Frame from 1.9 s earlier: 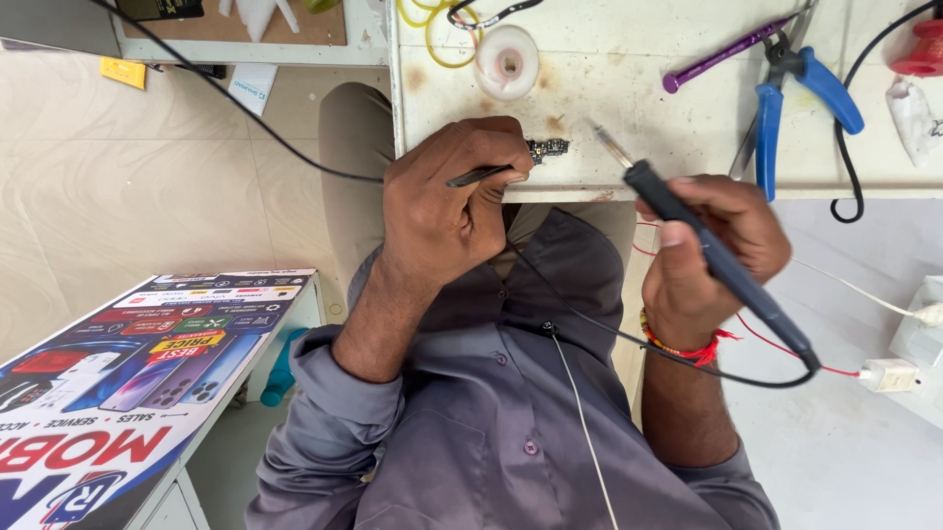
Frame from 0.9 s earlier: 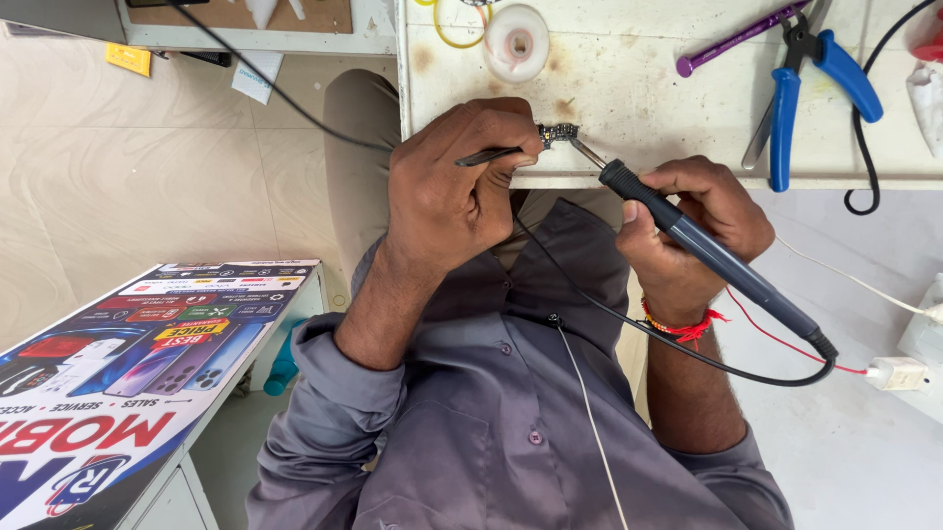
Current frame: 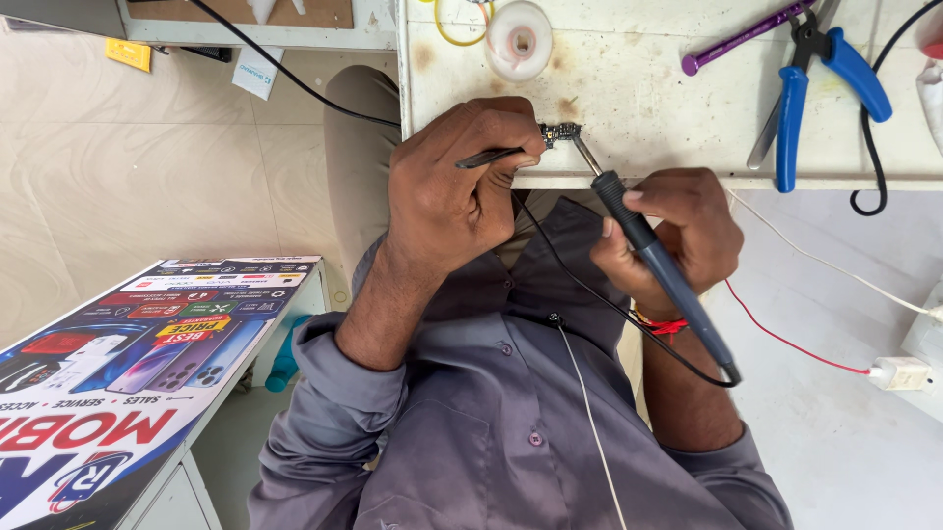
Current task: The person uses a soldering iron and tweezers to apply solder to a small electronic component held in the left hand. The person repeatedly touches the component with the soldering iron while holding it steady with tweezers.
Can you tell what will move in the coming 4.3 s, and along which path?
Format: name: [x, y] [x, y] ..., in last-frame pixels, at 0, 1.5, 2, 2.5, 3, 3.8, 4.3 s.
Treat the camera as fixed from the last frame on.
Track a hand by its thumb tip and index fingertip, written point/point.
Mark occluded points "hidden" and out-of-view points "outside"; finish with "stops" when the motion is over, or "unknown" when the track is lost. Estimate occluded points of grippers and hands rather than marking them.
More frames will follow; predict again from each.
soldering iron: [654, 256] [642, 260] [644, 262] [649, 262] [646, 263] [647, 264] [638, 267]
right hand: [603, 204]/[637, 194] [590, 205]/[619, 216] [595, 207]/[624, 218] [601, 211]/[634, 218] [595, 213]/[626, 222] [597, 212]/[627, 221] [598, 223]/[620, 223]

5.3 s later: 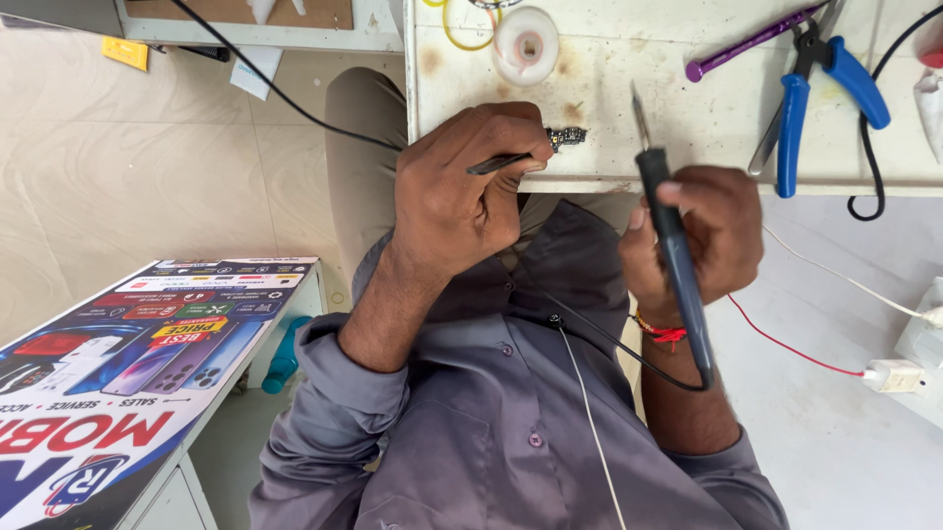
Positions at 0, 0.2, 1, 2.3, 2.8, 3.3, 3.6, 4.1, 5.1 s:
soldering iron: [670, 233] [720, 167] [728, 129] [661, 261] [644, 265] [633, 269] stops
purple screwdriver: [753, 40] [753, 40] outside [728, 28] stops
left hand: [512, 147]/[537, 147] [501, 154]/[535, 149] [511, 147]/[537, 147] [520, 142]/[534, 148] [524, 142]/[537, 151] [524, 142]/[536, 151] [524, 142]/[538, 148] [531, 141]/[539, 148] [521, 144]/[537, 147]
right hand: [639, 201]/[671, 181] [685, 121]/[722, 110] [697, 88]/[741, 39] [628, 237]/[665, 201] [611, 238]/[644, 210] [591, 242]/[626, 219] [597, 248]/[617, 216] [599, 242]/[625, 222] [606, 239]/[612, 224]

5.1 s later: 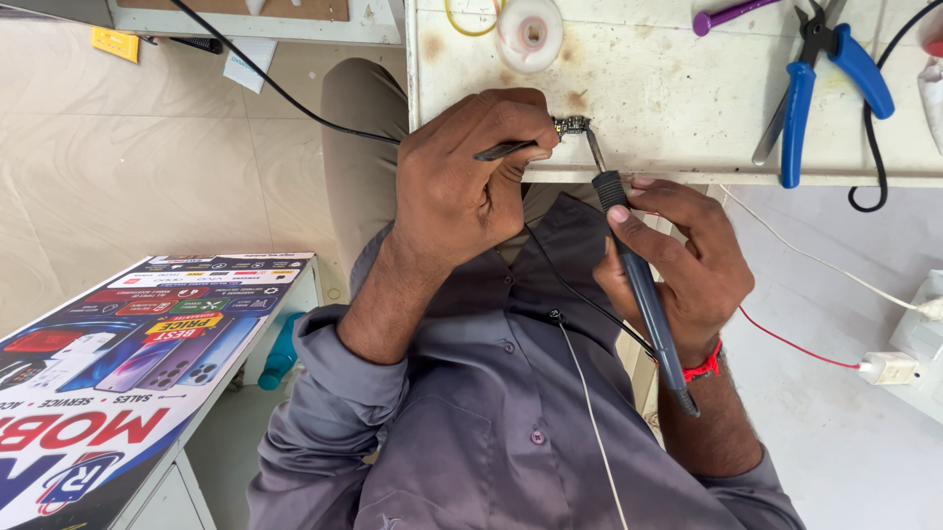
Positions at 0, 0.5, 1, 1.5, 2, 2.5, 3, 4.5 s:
soldering iron: [637, 262] [636, 259] [712, 248] [650, 263] [692, 267] [703, 253] [741, 234] [729, 229]
right hand: [609, 231]/[615, 216] [604, 224]/[616, 210] [691, 229]/[698, 201] [614, 232]/[645, 213] [651, 227]/[682, 206] [644, 203]/[670, 187] [687, 192]/[698, 180] [664, 182]/[685, 167]

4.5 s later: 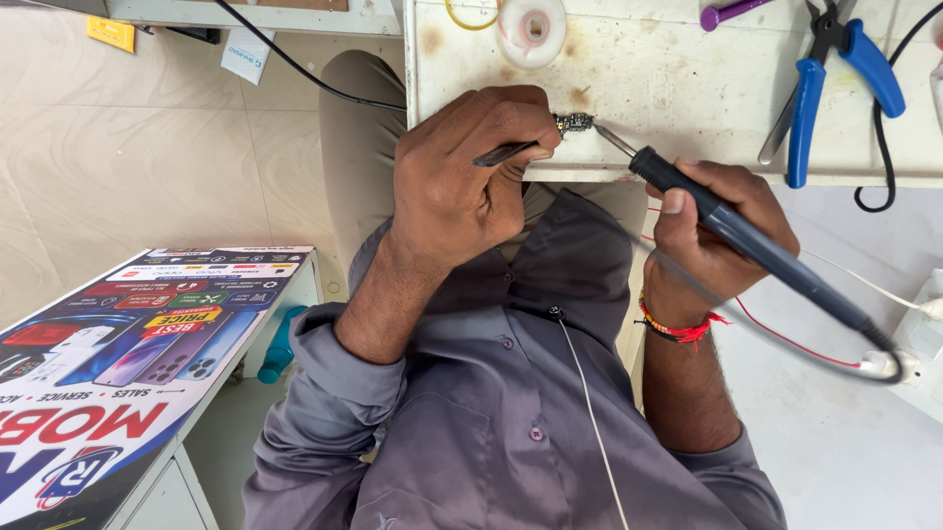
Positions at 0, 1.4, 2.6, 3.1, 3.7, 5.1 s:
soldering iron: [737, 231] [731, 232] [732, 227] [731, 229] [730, 230] [704, 244]
right hand: [671, 182]/[693, 167] [666, 187]/[688, 166] [671, 182]/[688, 163] [667, 186]/[686, 164] [667, 187]/[687, 166] [647, 199]/[673, 179]

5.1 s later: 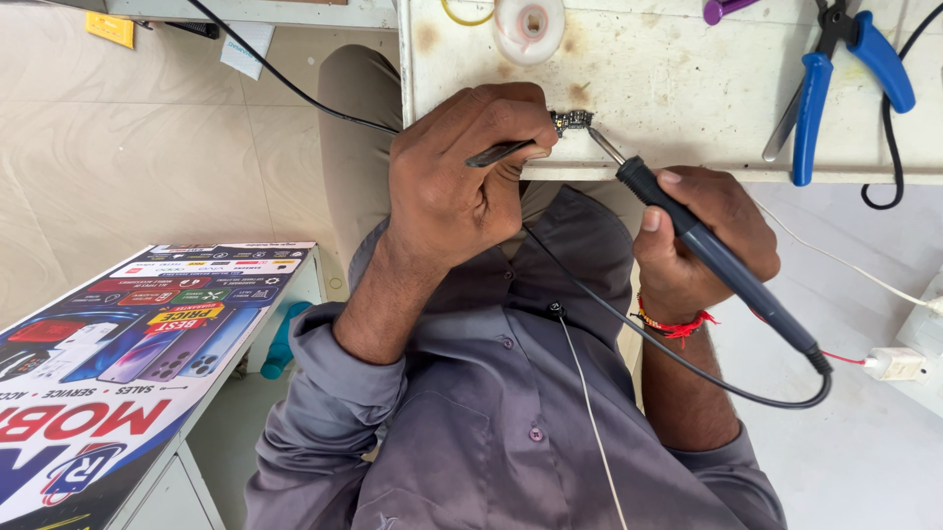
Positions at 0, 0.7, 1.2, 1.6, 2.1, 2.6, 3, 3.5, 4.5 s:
right hand: [646, 197]/[673, 176] [644, 203]/[670, 184] [641, 202]/[666, 182] [644, 201]/[670, 183] [643, 195]/[669, 177] [645, 197]/[668, 176] [648, 196]/[671, 176] [652, 200]/[675, 173] [664, 210]/[702, 188]

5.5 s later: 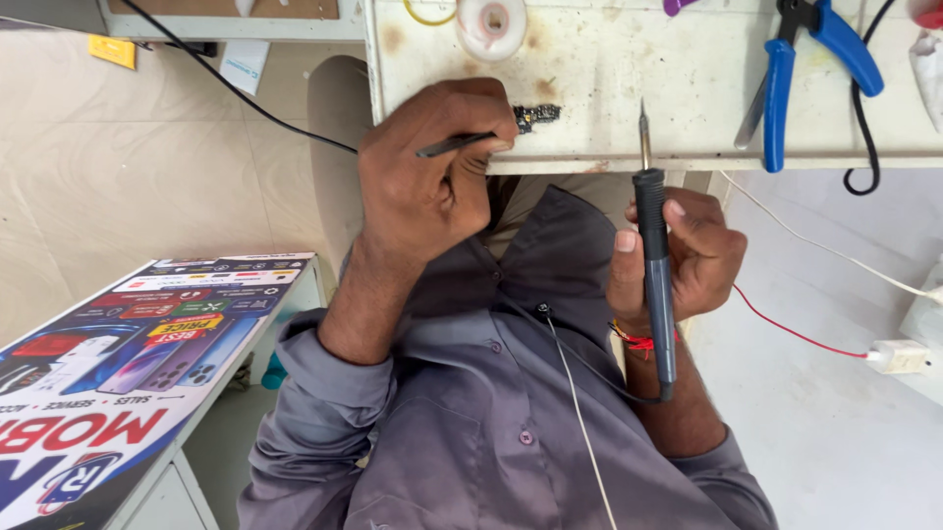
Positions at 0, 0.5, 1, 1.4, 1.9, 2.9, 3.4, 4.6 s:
soldering iron: [656, 250] [701, 144] [706, 155] [694, 159] [690, 156] stops
black tweezers: [455, 143] [460, 147] [464, 166] [467, 149] [469, 151] [490, 154] [495, 141] [511, 203]
small circuit board: [536, 116] [535, 122] [541, 121] [539, 125] [541, 126] [551, 129] [559, 129] [561, 127]
left hand: [491, 121]/[502, 125] [484, 129]/[503, 134] [516, 145]/[504, 140] [519, 138]/[505, 124] [519, 144]/[507, 127] [533, 148]/[523, 131] [537, 134]/[527, 129] [549, 169]/[544, 153]
right hand: [629, 227]/[678, 213] [659, 114]/[701, 75] [666, 116]/[706, 93] [654, 123]/[687, 96] [653, 120]/[687, 93] [653, 113]/[688, 80] [653, 112]/[690, 79] [646, 115]/[685, 85]

